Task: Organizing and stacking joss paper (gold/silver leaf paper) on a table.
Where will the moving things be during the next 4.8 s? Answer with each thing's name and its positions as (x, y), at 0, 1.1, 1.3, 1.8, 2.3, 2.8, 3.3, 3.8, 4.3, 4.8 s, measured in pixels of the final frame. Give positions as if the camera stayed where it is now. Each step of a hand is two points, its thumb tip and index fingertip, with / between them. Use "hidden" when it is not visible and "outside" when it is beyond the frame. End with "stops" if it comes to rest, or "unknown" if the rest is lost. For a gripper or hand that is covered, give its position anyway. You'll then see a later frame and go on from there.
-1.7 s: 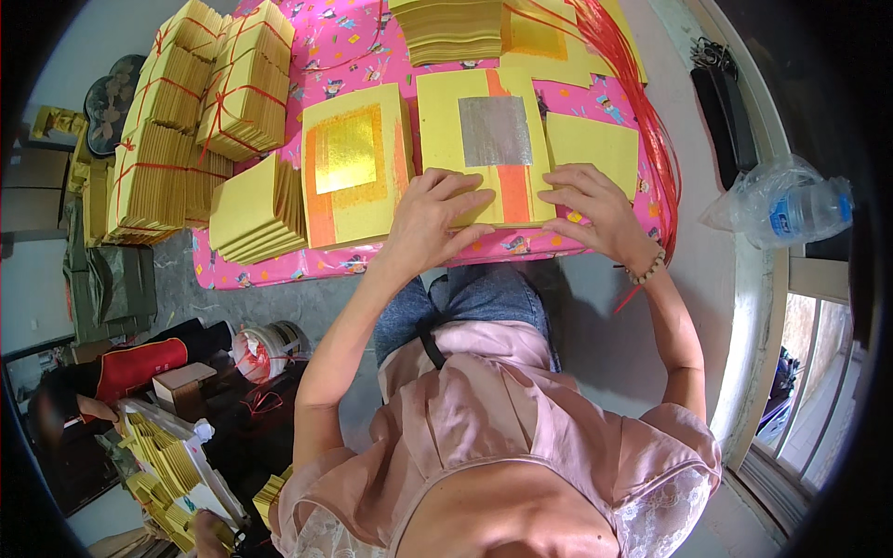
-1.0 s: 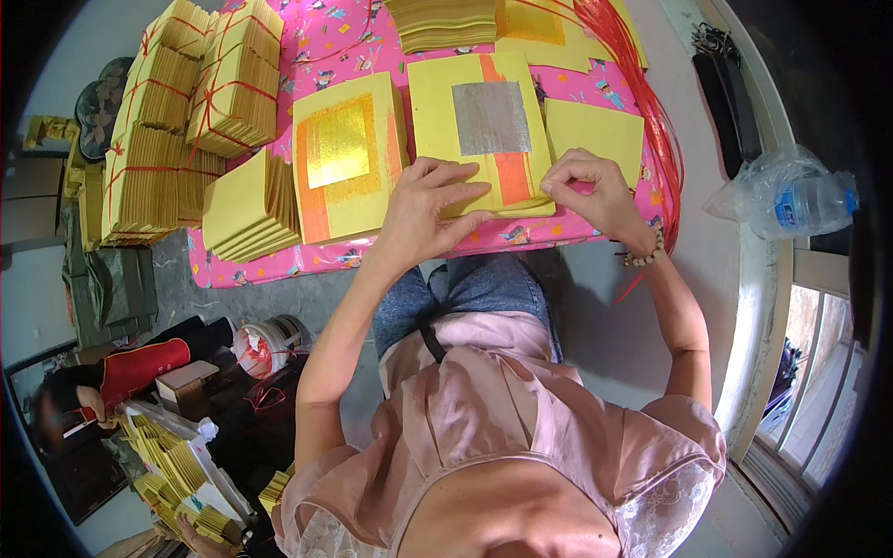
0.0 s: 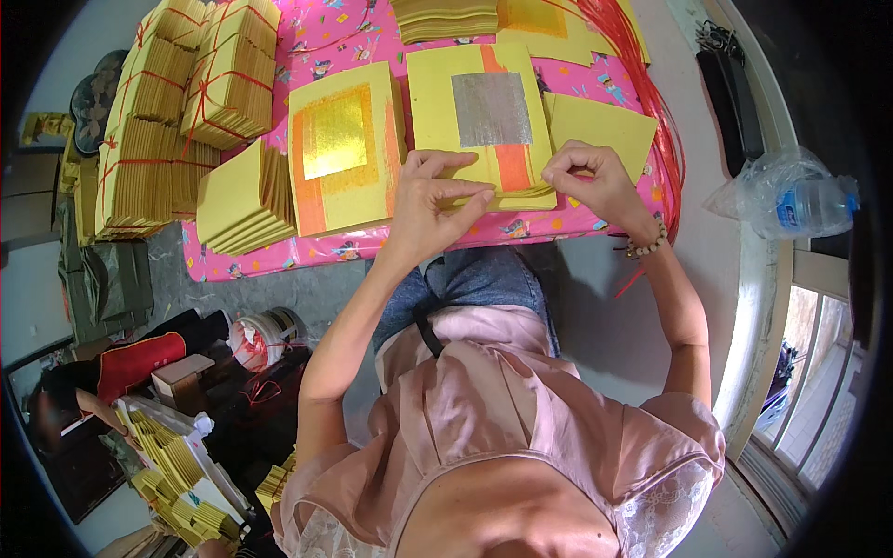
yellow joss paper sheets with silver leaf: (477, 123) (479, 118) (480, 116) (479, 116) (480, 116) (480, 116) (476, 112) (475, 108) (476, 105) (505, 95)
right hand: (547, 176)/(549, 183) (572, 198)/(576, 180) (571, 193)/(571, 178) (576, 187)/(558, 181) (575, 190)/(558, 183) (561, 182)/(559, 174) (568, 179)/(574, 170) (565, 141)/(578, 128) (580, 134)/(588, 117) (527, 119)/(530, 104)

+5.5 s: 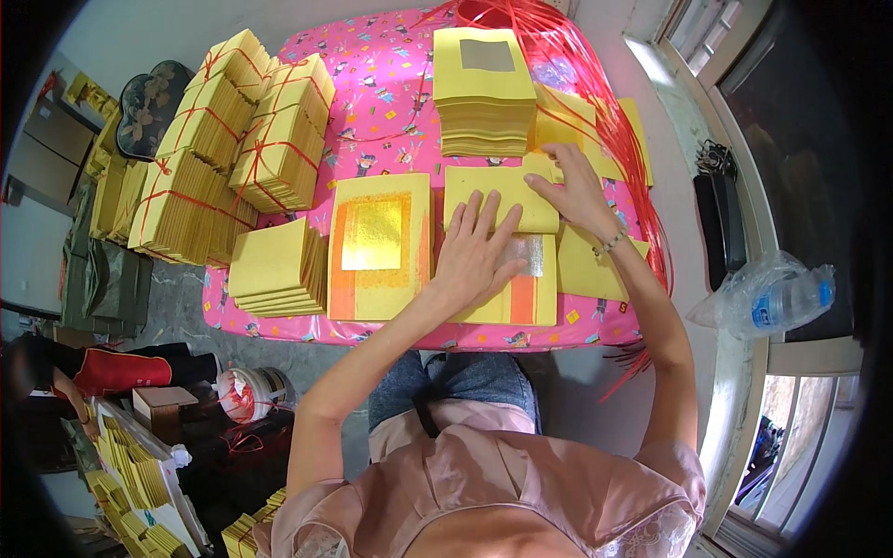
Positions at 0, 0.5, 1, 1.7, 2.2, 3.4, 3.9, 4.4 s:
yellow joss paper sheets with silver leaf: (505, 197) (503, 198) (503, 199) (498, 198) (495, 197) (501, 197) (494, 182) (539, 268)
right hand: (531, 173)/(544, 153) (497, 174)/(498, 167) (496, 177)/(495, 166) (502, 165)/(489, 163) (528, 225)/(525, 200) (523, 236)/(532, 222) (527, 256)/(541, 244) (560, 296)/(563, 268)

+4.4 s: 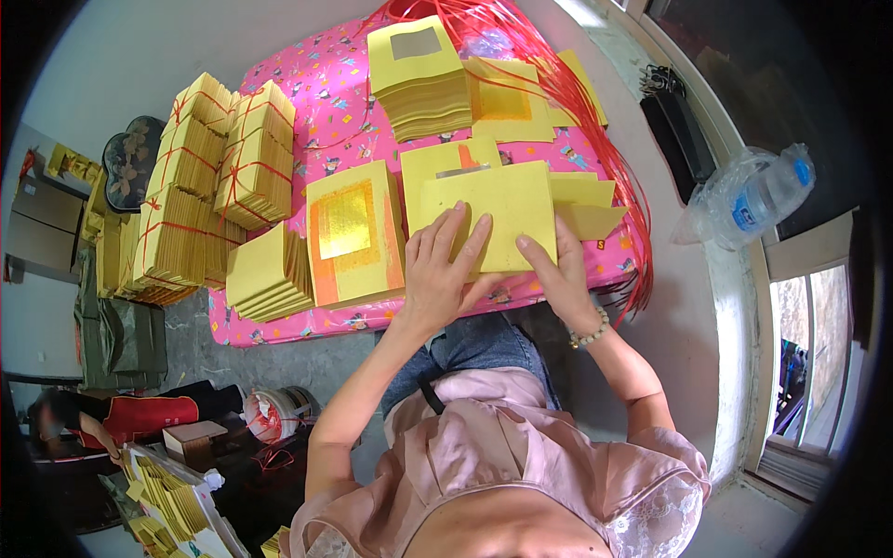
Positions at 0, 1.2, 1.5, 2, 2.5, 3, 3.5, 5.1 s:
yellow joss paper sheets with silver leaf: (494, 216) (570, 274) (573, 276) (571, 312) (573, 212) (561, 208) (559, 209) (555, 231)
left hand: (477, 266)/(484, 217) (560, 227)/(557, 223) (557, 240)/(548, 231) (573, 292)/(565, 271) (555, 189)/(541, 169) (561, 212)/(534, 176) (550, 212)/(533, 179) (564, 222)/(549, 180)
right hand: (519, 238)/(518, 212) (573, 281)/(562, 283) (557, 314)/(546, 309) (601, 301)/(596, 291) (600, 215)/(598, 211) (585, 211)/(586, 213) (584, 217)/(603, 214) (545, 253)/(572, 210)

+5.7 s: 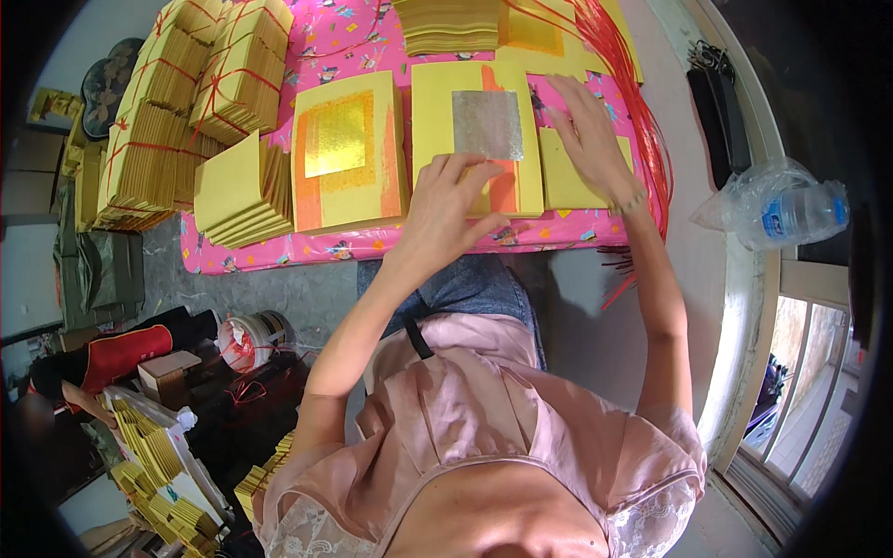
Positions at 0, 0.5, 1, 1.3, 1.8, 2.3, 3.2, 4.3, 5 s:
left hand: (504, 217)/(499, 170) (491, 216)/(489, 189) (492, 216)/(488, 186) (493, 216)/(488, 188) (489, 215)/(486, 187) (485, 213)/(484, 189) stops
right hand: (551, 110)/(553, 77) (507, 75)/(506, 60) (554, 205)/(542, 167) (556, 214)/(545, 191) (546, 186)/(547, 181) (542, 176)/(541, 180) (540, 180)/(537, 184) (535, 197)/(539, 198) (536, 209)/(542, 196)

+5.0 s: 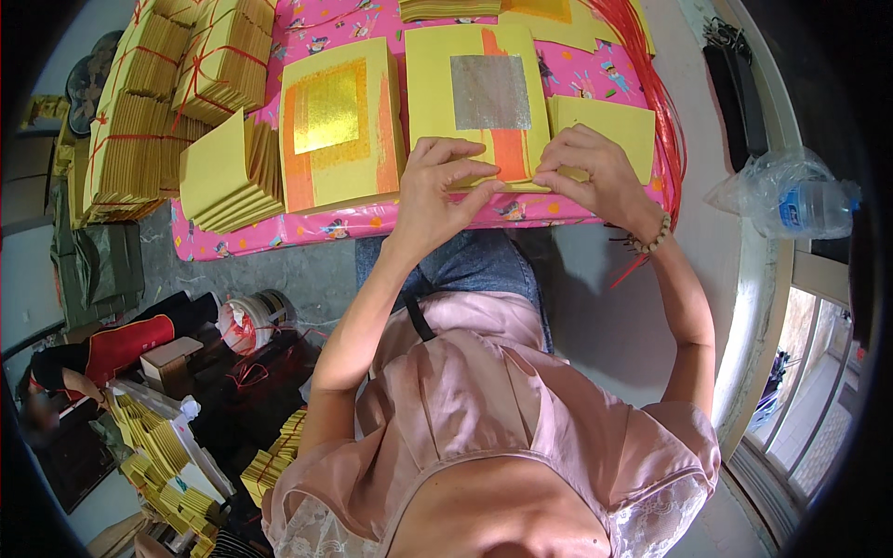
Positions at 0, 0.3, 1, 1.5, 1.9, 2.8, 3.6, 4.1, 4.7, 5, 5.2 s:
yellow joss paper sheets with silver leaf: (476, 103) (474, 102) (472, 97) (472, 94) (475, 94) (476, 92) (478, 55) (480, 62) (481, 61) (475, 61) (474, 59)
left hand: (493, 189)/(491, 169) (498, 189)/(492, 164) (481, 150)/(480, 141) (474, 132)/(481, 144) (477, 130)/(484, 144) (505, 159)/(488, 127) (507, 126)/(498, 60) (510, 121)/(495, 58) (511, 119)/(502, 65) stops
right hand: (545, 182)/(552, 169) (540, 171)/(550, 167) (495, 153)/(524, 95) (483, 170)/(508, 103) (498, 169)/(523, 104) (546, 156)/(527, 135) (516, 40)/(525, 44) (473, 31)/(470, 27) (475, 35)/(473, 29) (503, 99)/(499, 60) (512, 134)/(509, 81)

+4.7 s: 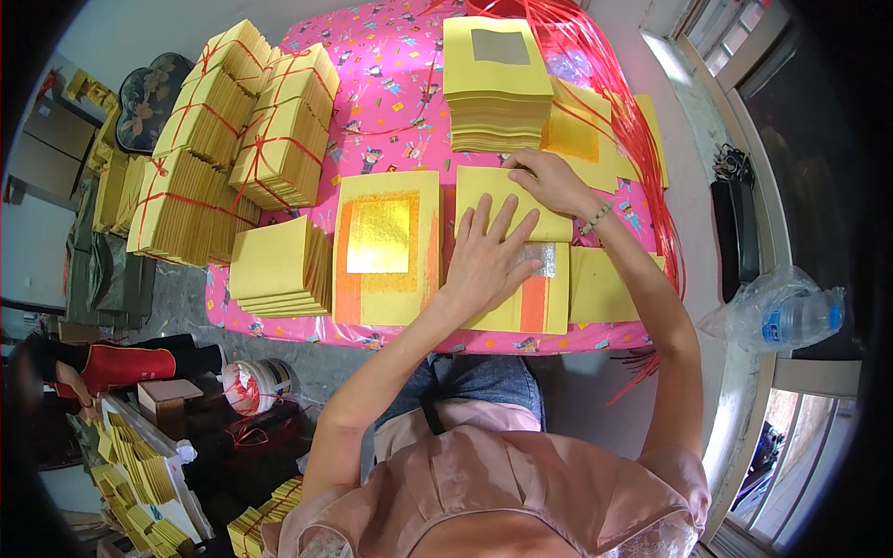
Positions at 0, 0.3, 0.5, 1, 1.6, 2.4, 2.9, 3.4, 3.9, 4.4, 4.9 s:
yellow joss paper sheets with silver leaf: (515, 202) (511, 204) (512, 203) (512, 204) (514, 205) (619, 253) (611, 286) (604, 282) stops
left hand: (535, 263)/(534, 213) (532, 265)/(530, 218) (531, 263)/(530, 217) (526, 267)/(524, 217) (511, 253)/(508, 206) (591, 284)/(629, 254) (594, 368)/(601, 316) (580, 365)/(595, 317) (590, 356)/(597, 306) (591, 361)/(600, 307) (567, 368)/(594, 342)
right hand: (512, 175)/(510, 167) (530, 245)/(531, 208) (534, 277)/(538, 229) (525, 289)/(535, 234) (551, 242)/(545, 226) (669, 259)/(674, 228) (649, 288)/(654, 262) (637, 284)/(644, 261) (639, 287)/(647, 262) (609, 293)/(625, 258) (611, 268)/(614, 231)

